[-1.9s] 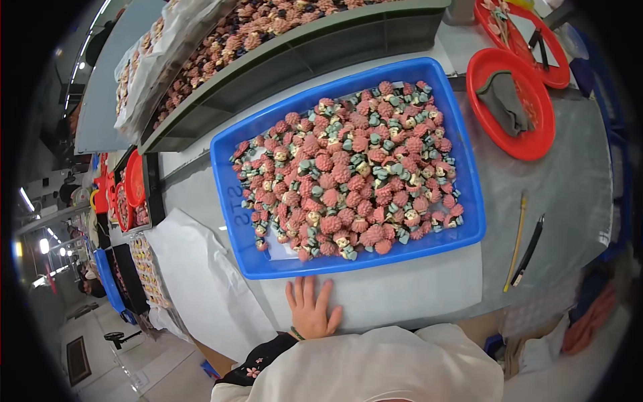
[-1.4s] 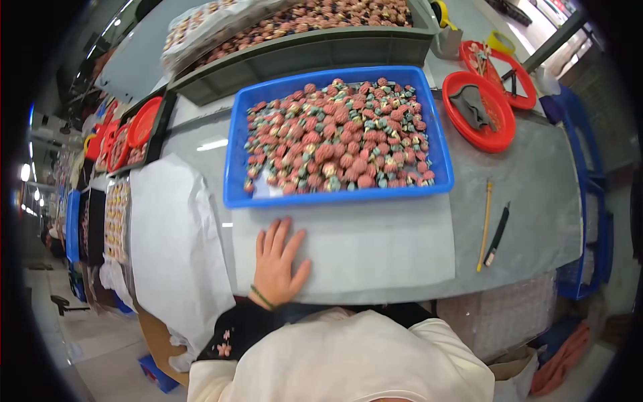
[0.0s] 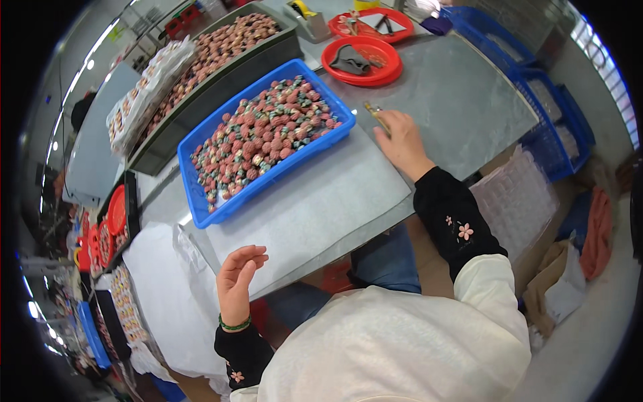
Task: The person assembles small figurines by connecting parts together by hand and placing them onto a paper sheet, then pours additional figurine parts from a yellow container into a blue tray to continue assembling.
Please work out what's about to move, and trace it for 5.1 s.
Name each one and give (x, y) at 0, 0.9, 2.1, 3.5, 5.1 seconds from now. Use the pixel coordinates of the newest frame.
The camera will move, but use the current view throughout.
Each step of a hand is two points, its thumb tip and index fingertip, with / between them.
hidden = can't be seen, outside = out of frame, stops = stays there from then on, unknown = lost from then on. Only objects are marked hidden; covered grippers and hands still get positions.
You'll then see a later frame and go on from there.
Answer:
small pink and teal figurine: hidden hidden (282, 107) (277, 233) (265, 244)
thin yellow brush: (380, 120) (386, 143) stops
black utility knife: (383, 114) (395, 136) stops
left hand: (249, 263)/(254, 248) (240, 240)/(250, 231) (278, 244)/(278, 233) (267, 233)/(274, 219) (269, 236)/(275, 223)
right hand: (380, 128)/(380, 117) (303, 139)/(295, 128) (284, 106)/(281, 99) (285, 241)/(282, 210) (287, 234)/(284, 220)

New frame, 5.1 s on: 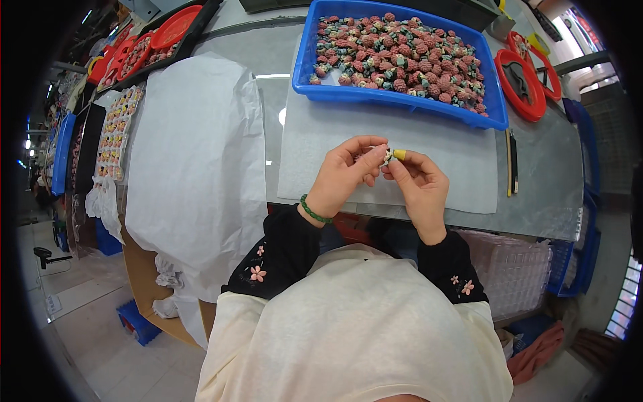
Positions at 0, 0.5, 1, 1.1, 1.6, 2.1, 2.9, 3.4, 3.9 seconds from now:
large white tissue paper sheet: (196, 166) (196, 166) (196, 166) (196, 166) (196, 166) (183, 167) (181, 179) (186, 174) (193, 163)
small pink and teal figurine: (362, 157) (357, 159) (262, 149) (244, 148) (174, 148) (156, 168) (154, 144) (165, 97) (177, 76)
small pink and teal figurine: (387, 157) (381, 160) (375, 170) (371, 161) hidden hidden hidden hidden hidden
left hand: (378, 154)/(385, 145) (371, 160)/(376, 147) (370, 159)/(372, 144) (372, 168)/(373, 146) (187, 144)/(181, 129) (162, 165)/(153, 154) (158, 147)/(150, 132) (172, 97)/(165, 85) (182, 75)/(175, 65)
right hand: (393, 166)/(394, 149) (385, 173)/(408, 143) (382, 170)/(384, 160) (379, 163)/(380, 156) (264, 112)/(270, 93) (229, 91)/(225, 77) (219, 131)/(233, 107) (241, 119)/(241, 101) (253, 117)/(253, 101)

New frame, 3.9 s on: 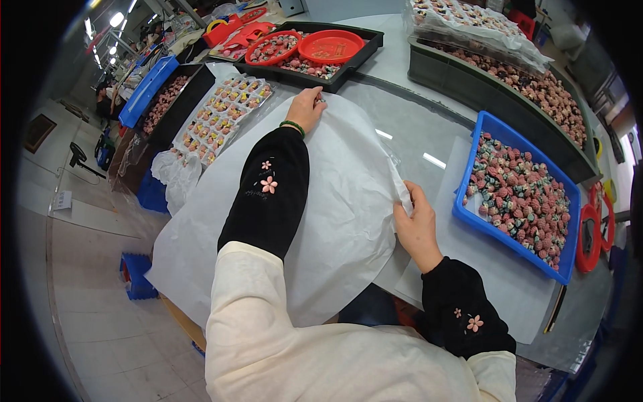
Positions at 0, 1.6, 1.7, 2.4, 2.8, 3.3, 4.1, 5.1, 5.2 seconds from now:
large white tissue paper sheet: (311, 206) (318, 231) (319, 231) (308, 243) (307, 246) (302, 230) (297, 245) (295, 255) (295, 256)
small pink and teal figurine: (318, 100) hidden hidden hidden hidden hidden (283, 132) stops
left hand: (324, 103)/(321, 88) (307, 130)/(286, 116) (306, 131)/(285, 117) (309, 134)/(288, 118) (308, 136)/(289, 118) (303, 135)/(283, 123) (333, 157)/(330, 142) (344, 178)/(343, 160) (346, 178)/(346, 158)
right hand: (399, 203)/(403, 185) (408, 246)/(430, 214) (408, 246)/(431, 214) (413, 187)/(391, 179) (446, 224)/(455, 202) (404, 259)/(422, 229) (348, 262)/(359, 221) (338, 252)/(352, 213) (336, 251)/(350, 211)

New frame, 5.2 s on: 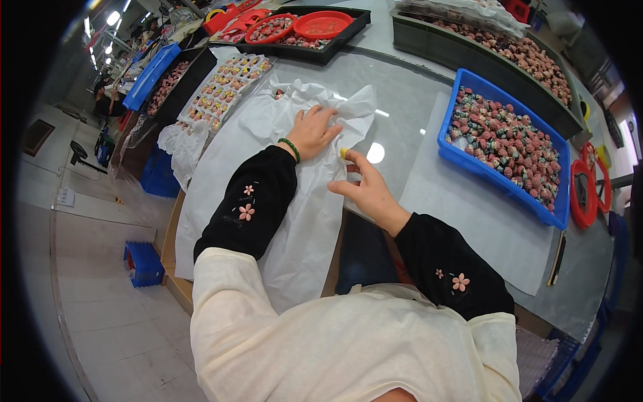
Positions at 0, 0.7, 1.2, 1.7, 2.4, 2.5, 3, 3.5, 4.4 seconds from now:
large white tissue paper sheet: (293, 196) (297, 187) (305, 185) (296, 190) stops
small pink and teal figurine: hidden hidden (515, 151) (507, 198) (483, 223) (483, 223) (466, 217) stops
small pink and teal figurine: hidden hidden hidden hidden hidden hidden (535, 152) (491, 213) (485, 222)
left hand: (339, 128)/(339, 113) (331, 131)/(337, 119) (333, 133)/(341, 123) (496, 196)/(497, 191) (478, 218)/(481, 205) (480, 217)/(484, 206) (473, 203)/(480, 204) (482, 200)/(482, 209) (473, 220)/(485, 200)
right hand: (330, 185)/(343, 154) (410, 212)/(412, 187) (515, 153)/(520, 143) (511, 209)/(519, 193) (480, 235)/(511, 220) (481, 234)/(510, 220) (528, 152)/(535, 142) (481, 218)/(495, 202) (477, 233)/(495, 218)

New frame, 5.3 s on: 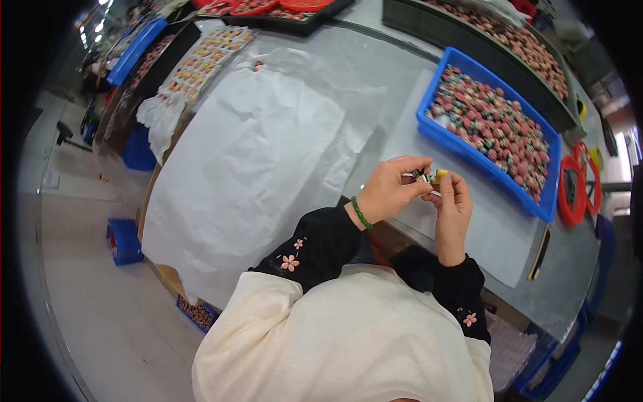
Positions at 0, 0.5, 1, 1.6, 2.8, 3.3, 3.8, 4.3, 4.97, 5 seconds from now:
large white tissue paper sheet: (251, 166) (251, 166) (269, 149) (263, 154) (279, 158) stops
small pink and teal figurine: (416, 175) (249, 82) hidden hidden hidden hidden hidden hidden hidden hidden
small pink and teal figurine: (428, 176) (264, 81) hidden hidden (247, 76) stops
small pink and teal figurine: hidden hidden hidden hidden (468, 198) (458, 202) (457, 201) (458, 206) (445, 196) (447, 197)
left hand: (427, 187)/(433, 166) (260, 87)/(256, 70) (275, 74)/(276, 64) (283, 79)/(267, 65) (460, 190)/(467, 190) (456, 195)/(462, 190) (454, 193)/(461, 185) (454, 197)/(462, 189) (450, 188)/(455, 183) (449, 187)/(454, 183)
right hand: (441, 177)/(440, 174) (349, 145)/(360, 122) (322, 154)/(335, 134) (436, 137)/(439, 116) (463, 206)/(476, 196) (462, 214)/(465, 201) (459, 214)/(461, 203) (459, 217)/(468, 207) (481, 218)/(490, 211) (482, 218)/(491, 211)

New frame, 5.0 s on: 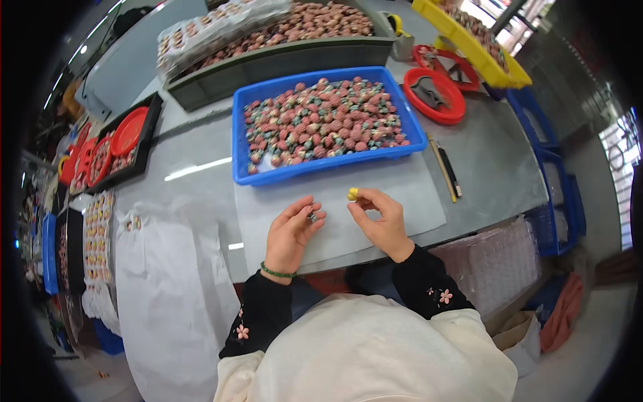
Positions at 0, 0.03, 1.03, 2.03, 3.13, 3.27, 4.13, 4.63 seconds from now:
yellow tray of figurines: (472, 42) (472, 42) (515, 151) (537, 174) (541, 179) (536, 163) (526, 126) (492, 98)
small pink and teal figurine: (310, 216) (313, 215) (326, 218) hidden hidden hidden hidden hidden
left hand: (307, 208)/(313, 197) (306, 208)/(312, 197) (323, 204)/(329, 196) (478, 130)/(470, 123) (466, 129)/(453, 125) (466, 133)/(451, 127) (486, 143)/(458, 136) (500, 173)/(469, 156)
right hand: (353, 207)/(356, 194) (355, 205)/(358, 192) (536, 195)/(531, 197) (534, 247)/(541, 233) (563, 238)/(567, 210) (564, 211)/(566, 184) (556, 125)/(550, 107) (493, 39)/(488, 43)

